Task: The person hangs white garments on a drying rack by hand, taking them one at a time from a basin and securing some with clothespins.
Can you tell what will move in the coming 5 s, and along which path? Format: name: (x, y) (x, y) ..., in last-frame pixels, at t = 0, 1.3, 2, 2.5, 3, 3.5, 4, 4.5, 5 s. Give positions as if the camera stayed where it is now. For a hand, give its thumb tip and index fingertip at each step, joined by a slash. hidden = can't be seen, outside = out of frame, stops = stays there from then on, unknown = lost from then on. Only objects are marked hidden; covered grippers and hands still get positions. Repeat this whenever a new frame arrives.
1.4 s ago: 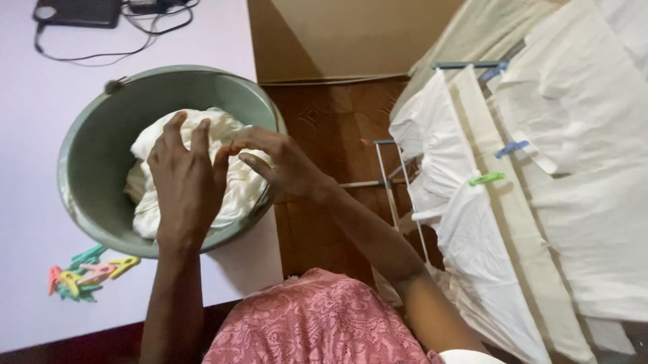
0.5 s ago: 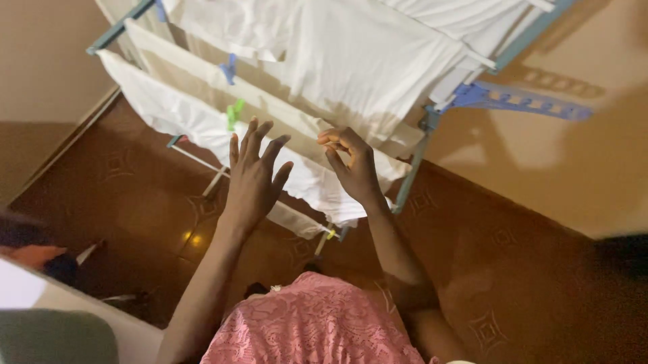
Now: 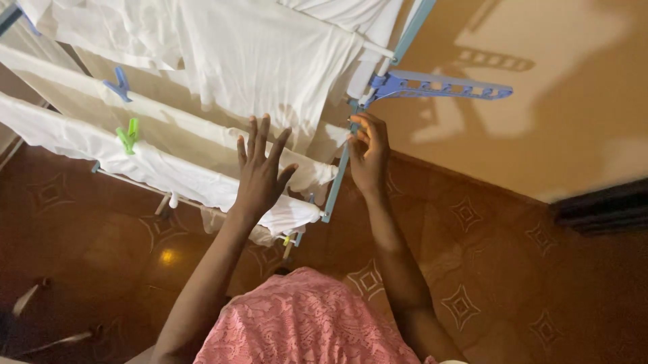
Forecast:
folding clothes drying rack: (213, 91) (213, 91) (213, 91) (213, 91) (213, 91) (165, 65) (177, 70) (159, 76) (154, 67)
left hand: (295, 167)/(289, 130) (256, 57)/outside (252, 69)/(240, 13) (310, 116)/(302, 69) (321, 127)/(295, 82) (317, 119)/(289, 76) (313, 121)/(300, 89) (295, 131)/(283, 95) (267, 129)/(234, 98)
right hand: (351, 137)/(356, 117) (327, 49)/(340, 23) (296, 60)/(295, 20) (342, 97)/(342, 85) (337, 89)/(365, 59) (342, 85)/(348, 88) (349, 90)/(362, 77) (332, 100)/(339, 83) (331, 118)/(325, 96)

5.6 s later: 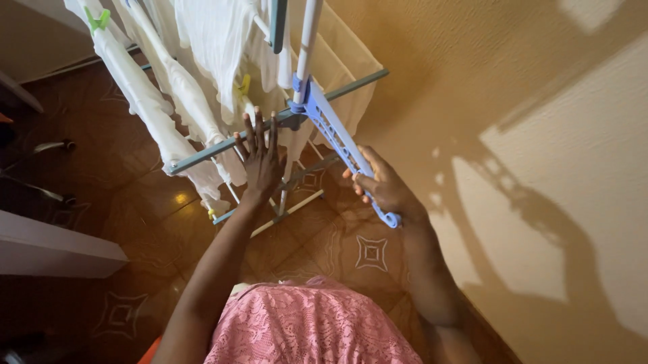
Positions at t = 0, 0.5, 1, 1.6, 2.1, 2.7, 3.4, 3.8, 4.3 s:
folding clothes drying rack: (238, 86) (226, 69) (184, 64) (185, 50) (195, 56) (193, 47) (231, 37) (252, 33) (253, 39)
left hand: (283, 151)/(273, 114) (277, 136)/(246, 100) (198, 137)/(224, 109) (155, 128)/(181, 105) (164, 103)/(168, 99) (138, 89)/(149, 81) (117, 56)/(138, 55) (110, 51)/(136, 59) (66, 31)/(95, 42)
right hand: (355, 177)/(349, 149) (307, 173)/(304, 142) (209, 172)/(229, 125) (137, 145)/(159, 113) (176, 100)/(174, 83) (202, 102)/(202, 87) (207, 103)/(202, 86) (192, 106)/(187, 86) (158, 103)/(154, 83)

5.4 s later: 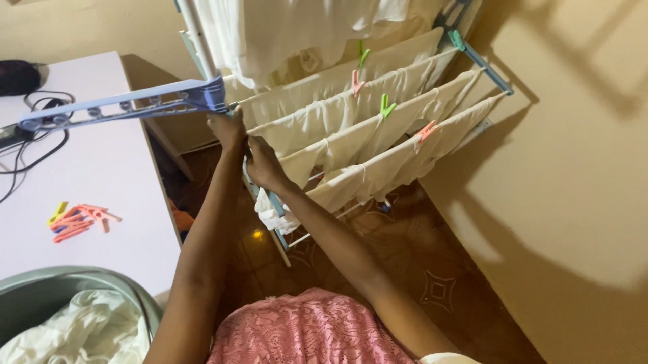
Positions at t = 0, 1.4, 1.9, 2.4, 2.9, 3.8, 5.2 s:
folding clothes drying rack: (354, 96) (341, 79) (443, 15) outside outside (345, 56) (332, 69)
left hand: (242, 99)/(212, 101) (223, 114)/(193, 84) outside outside outside (221, 39)/(208, 32) outside
right hand: (252, 156)/(244, 137) (368, 98)/(362, 82) outside outside outside (394, 23)/(385, 11) outside

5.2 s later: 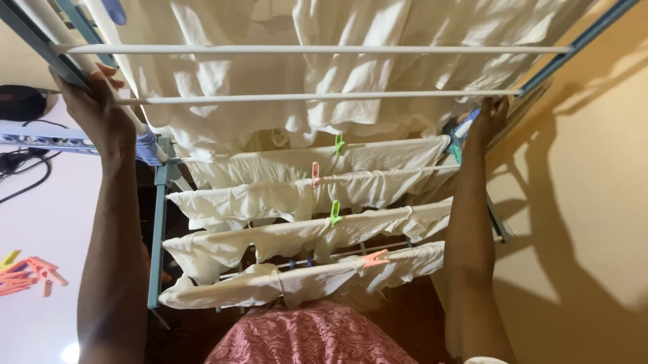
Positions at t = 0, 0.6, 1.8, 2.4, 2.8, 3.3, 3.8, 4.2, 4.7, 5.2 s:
folding clothes drying rack: (319, 147) (301, 149) (298, 138) stops
white garment: hidden hidden hidden outside outside outside outside outside outside (139, 161)
left hand: (93, 78)/(77, 55) (64, 98)/(42, 75) (195, 176)/(125, 155) outside outside outside outside outside outside outside
right hand: (488, 91)/(502, 85) (462, 96)/(485, 85) (313, 169)/(341, 130) (73, 351)/(8, 319) outside outside outside outside outside (258, 118)/(251, 87)

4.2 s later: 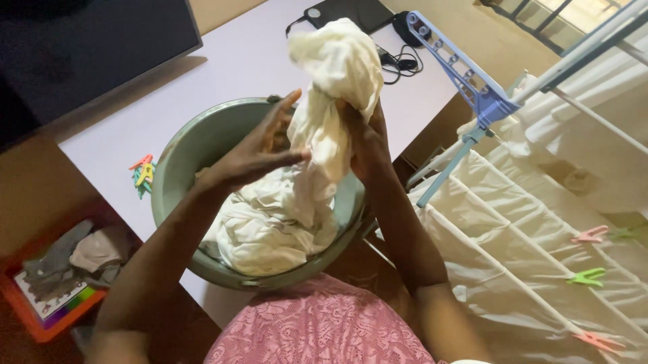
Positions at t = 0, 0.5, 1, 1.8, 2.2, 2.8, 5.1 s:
white garment: (329, 101) (534, 98) outside outside outside outside outside
left hand: (306, 154)/(297, 90) (491, 114)/(522, 83) outside/(643, 35) outside outside outside outside
right hand: (343, 106)/(348, 80) (554, 118)/(568, 93) outside outside outside outside outside

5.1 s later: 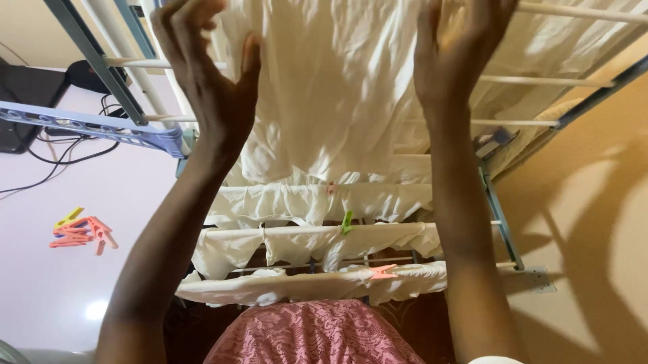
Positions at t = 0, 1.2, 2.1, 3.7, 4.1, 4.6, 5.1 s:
white garment: (329, 86) (314, 62) (320, 48) (310, 66) (310, 66) (291, 71) (298, 61)
blue clothespin: hidden (159, 34) (159, 34) (157, 43) (171, 37) outside (418, 59)
left hand: (259, 31)/(219, 0) (237, 73)/(243, 43) (259, 84)/(232, 35) (145, 53)/(136, 27) (161, 40)/(157, 28) (258, 43)/(209, 15) (171, 15)/outside
right hand: (427, 5)/outside (350, 76)/(382, 82) (272, 81)/(296, 87) (154, 44)/(138, 5) (171, 78)/outside outside (390, 31)/(417, 10)

